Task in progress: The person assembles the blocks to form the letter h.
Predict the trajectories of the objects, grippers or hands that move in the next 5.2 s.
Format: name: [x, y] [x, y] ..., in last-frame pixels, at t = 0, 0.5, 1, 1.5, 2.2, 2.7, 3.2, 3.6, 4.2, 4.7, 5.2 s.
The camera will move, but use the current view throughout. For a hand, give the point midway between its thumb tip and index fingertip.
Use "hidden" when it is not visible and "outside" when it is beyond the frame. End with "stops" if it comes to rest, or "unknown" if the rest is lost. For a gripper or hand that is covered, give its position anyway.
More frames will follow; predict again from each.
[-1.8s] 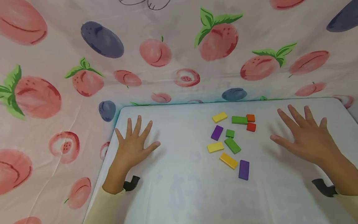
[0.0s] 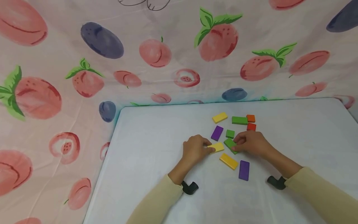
pale yellow rectangular block: [215, 147] [215, 147] [204, 143] [188, 142] [190, 156] [193, 160] [194, 159] [195, 157] stops
green rectangular block: [232, 146] [230, 147] [227, 144] [210, 134] [194, 134] [196, 141] stops
left hand: [213, 147] [213, 146] [205, 142] [190, 138] [191, 151] [193, 155] [194, 154] stops
right hand: [232, 146] [232, 147] [226, 142] [209, 132] [195, 132] [197, 138] [199, 140] stops

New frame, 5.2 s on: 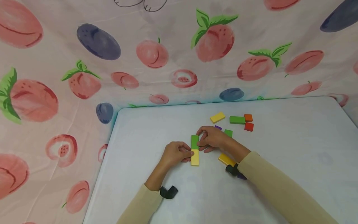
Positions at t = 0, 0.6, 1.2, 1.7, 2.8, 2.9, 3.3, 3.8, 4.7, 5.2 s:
purple rectangular block: [218, 129] [218, 129] [217, 132] [216, 134] [216, 134] [216, 134] [217, 134] [217, 135] [210, 127] [208, 125]
left hand: [193, 153] [193, 153] [191, 145] [195, 149] unknown
right hand: [197, 140] [198, 140] [200, 133] [214, 128] [216, 132] [217, 132] [218, 134] [218, 135] [210, 127] [207, 123]

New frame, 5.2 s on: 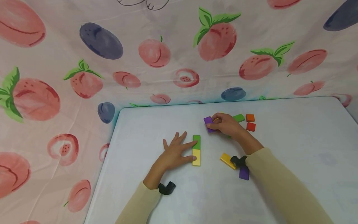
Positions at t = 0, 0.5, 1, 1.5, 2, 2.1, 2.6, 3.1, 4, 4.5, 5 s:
purple rectangular block: [210, 124] [204, 123] [200, 125] [199, 126] stops
right hand: [209, 123] [204, 121] [201, 122] [201, 123] [200, 124] [200, 124] [199, 125] stops

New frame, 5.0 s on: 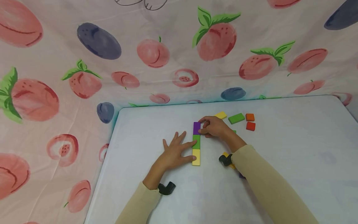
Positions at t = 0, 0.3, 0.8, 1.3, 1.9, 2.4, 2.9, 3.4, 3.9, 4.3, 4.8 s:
right hand: [200, 127] [199, 127] [199, 127] [199, 127] [199, 127] [199, 127] [199, 127] [200, 126] [209, 130] [216, 139] [221, 153]

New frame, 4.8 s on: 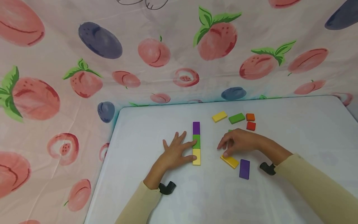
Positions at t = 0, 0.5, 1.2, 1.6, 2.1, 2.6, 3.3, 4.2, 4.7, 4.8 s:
golden yellow rectangular block: [229, 161] [229, 161] [229, 160] [229, 158] [228, 153] [221, 146] [210, 129] [201, 118] [200, 115] [199, 114]
right hand: [221, 152] [224, 155] [226, 158] [226, 156] [224, 151] [218, 143] [207, 127] [202, 115] [202, 112] [202, 111]

